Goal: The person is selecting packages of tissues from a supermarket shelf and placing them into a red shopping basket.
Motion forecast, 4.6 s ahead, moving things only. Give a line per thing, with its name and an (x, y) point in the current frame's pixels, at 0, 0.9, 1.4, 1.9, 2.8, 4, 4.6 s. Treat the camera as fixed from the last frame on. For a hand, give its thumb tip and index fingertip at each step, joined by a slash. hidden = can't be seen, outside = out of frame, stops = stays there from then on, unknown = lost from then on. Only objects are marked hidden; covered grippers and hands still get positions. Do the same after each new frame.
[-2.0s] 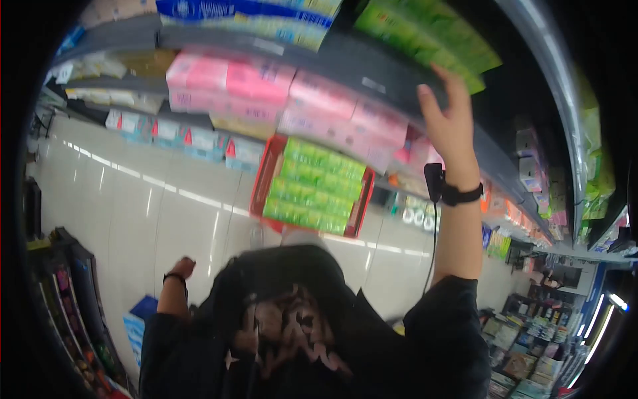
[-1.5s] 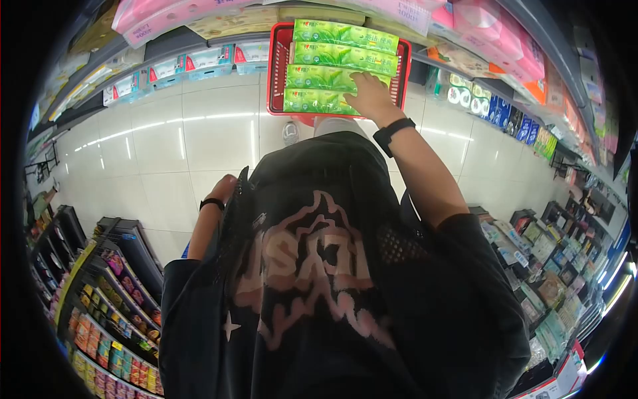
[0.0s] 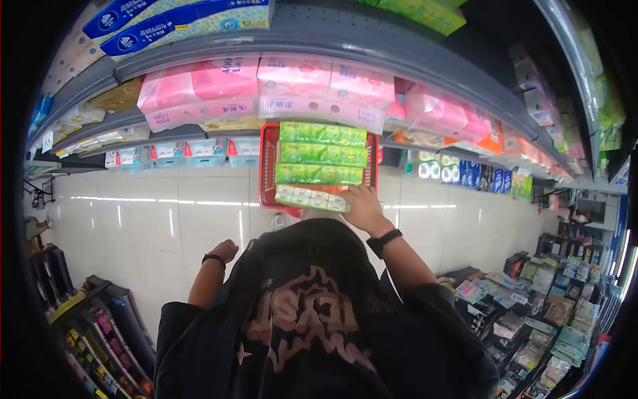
green tissue pack: (313, 199) (366, 7) (360, 9) hidden hidden hidden hidden
green tissue pack: (319, 175) (319, 175) (319, 175) (309, 182) (305, 195) (370, 22) (378, 28)
left hand: (233, 252)/(233, 253) (236, 263)/(235, 265) (244, 248)/(241, 247) (243, 264)/(239, 264) (247, 259)/(244, 261) (238, 261)/(234, 260) (245, 255)/(242, 256)
right hand: (349, 213)/(343, 200) (424, 31)/(427, 6) (418, 40)/(425, 15) (327, 189)/(329, 168) (328, 208)/(328, 191) (428, 51)/(429, 19) (367, 128)/(375, 105)

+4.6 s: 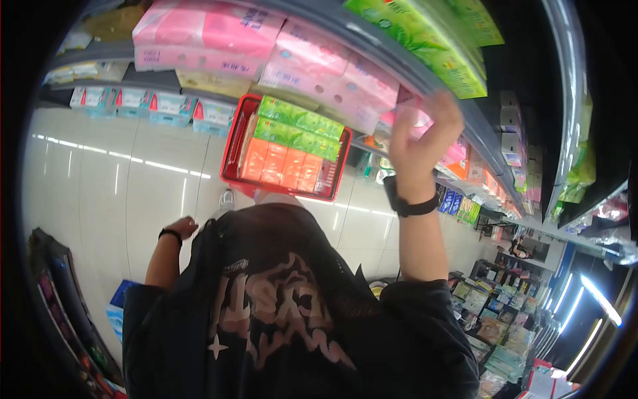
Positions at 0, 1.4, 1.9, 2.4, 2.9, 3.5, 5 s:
green tissue pack: (296, 140) (284, 154) (483, 114) outside outside hidden hidden
green tissue pack: (301, 118) (301, 118) (301, 118) (301, 118) (301, 118) (301, 118) (282, 153)
left hand: (198, 221)/(194, 221) (198, 206)/(194, 201) (191, 217)/(186, 214) (191, 236)/(189, 236) (193, 238)/(192, 240) (192, 236)/(188, 231) (190, 231)/(190, 229)
right hand: (387, 124)/(408, 106) (298, 179)/(304, 170) (464, 139)/(496, 136) (484, 34)/(497, 6) (475, 18)/(493, 12) (421, 115)/(434, 116) (301, 184)/(302, 167)

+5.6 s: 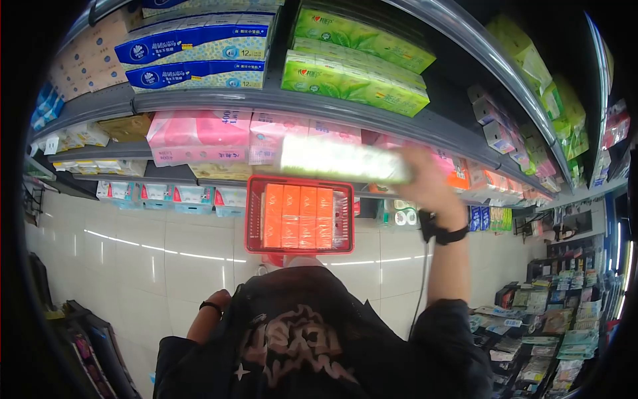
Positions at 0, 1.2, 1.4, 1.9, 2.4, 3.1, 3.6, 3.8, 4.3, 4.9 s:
green tissue pack: (364, 42) (364, 42) (364, 42) hidden hidden hidden hidden hidden (348, 40) (285, 233)
green tissue pack: (344, 160) (346, 80) (348, 81) (311, 200) (297, 240) stops
right hand: (407, 170)/(407, 135) (342, 94)/(348, 69) (343, 97)/(352, 66) (340, 189)/(324, 175) (301, 241)/(298, 227) (308, 249)/(302, 227) (325, 228)/(325, 210) (357, 194)/(368, 178) (377, 67)/(400, 30) (317, 229)/(313, 203)

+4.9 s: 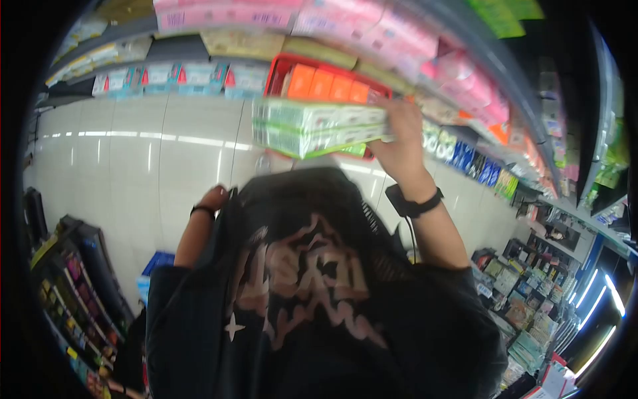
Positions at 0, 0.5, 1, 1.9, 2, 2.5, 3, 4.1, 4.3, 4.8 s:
green tissue pack: (321, 127) (324, 111) (321, 116) (318, 115) (319, 116) (322, 113) (333, 116) stops
left hand: (229, 192)/(224, 191) (223, 199)/(220, 198) (224, 202)/(220, 204) (227, 193)/(222, 197) (228, 193)/(223, 197) (230, 194)/(224, 195) (213, 197)/(214, 199) (232, 189)/(225, 189) (235, 177)/(225, 175) (239, 208)/(239, 206)
right hand: (367, 131)/(375, 99) (341, 123)/(348, 108) (331, 122)/(327, 105) (328, 117)/(326, 103) (329, 118)/(326, 103) (335, 123)/(339, 105) (367, 200)/(374, 193) (348, 236)/(351, 235) (367, 227)/(371, 223) (526, 150)/(539, 151)

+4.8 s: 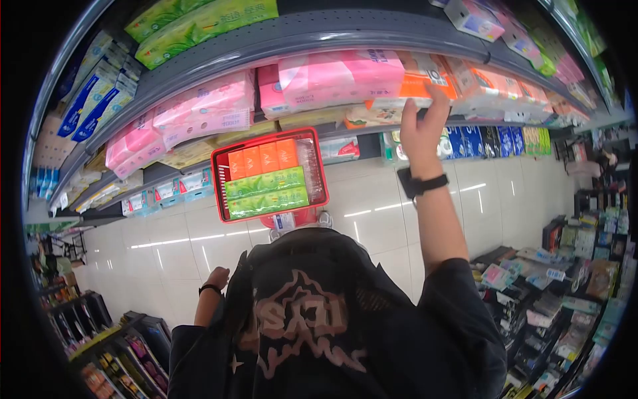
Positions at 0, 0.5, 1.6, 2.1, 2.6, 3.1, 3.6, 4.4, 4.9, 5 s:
green tissue pack: (204, 30) (204, 30) (204, 30) (204, 30) (204, 30) (204, 30) (204, 26) (269, 182) (273, 163) (265, 161)
left hand: (226, 279)/(226, 278) (255, 306)/(253, 307) (254, 284)/(253, 287) (246, 250)/(242, 254) (235, 233)/(236, 237) (172, 76)/(168, 57) (181, 53)/(169, 21) (223, 186)/(214, 159) (255, 171)/(249, 156) (251, 166)/(246, 155)
right hand: (413, 87)/(429, 70) (396, 20)/(397, 17) (395, 19)/(395, 20) (397, 23)/(393, 16) (395, 21)/(393, 16) (395, 13)/(399, 16) (399, 10)/(400, 6) (400, 13)/(399, 13) stops

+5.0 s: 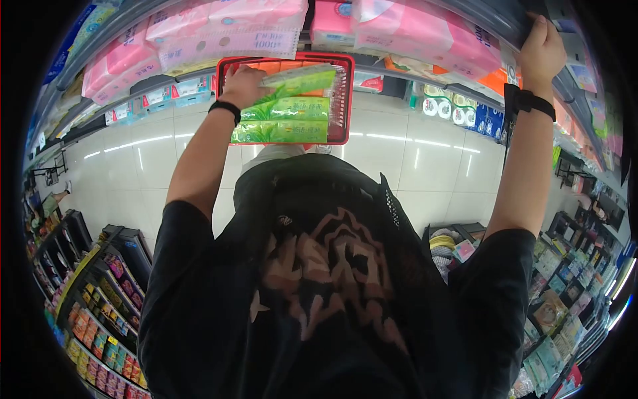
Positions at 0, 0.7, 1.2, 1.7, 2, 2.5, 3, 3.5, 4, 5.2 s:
left hand: (269, 88)/(263, 73) (276, 97)/(279, 70) (276, 81)/(276, 64) (277, 83)/(275, 68) (276, 84)/(275, 69) (279, 87)/(280, 71) (292, 98)/(294, 71) (212, 52)/(181, 7) unknown
right hand: (542, 18)/(533, 11) (545, 14)/(537, 23) (545, 16)/(536, 23) (546, 19)/(534, 21) (547, 18)/(534, 21) (550, 19)/(533, 23) (543, 18)/(541, 30) (543, 18)/(540, 25) (542, 18)/(540, 19) (545, 21)/(541, 30)

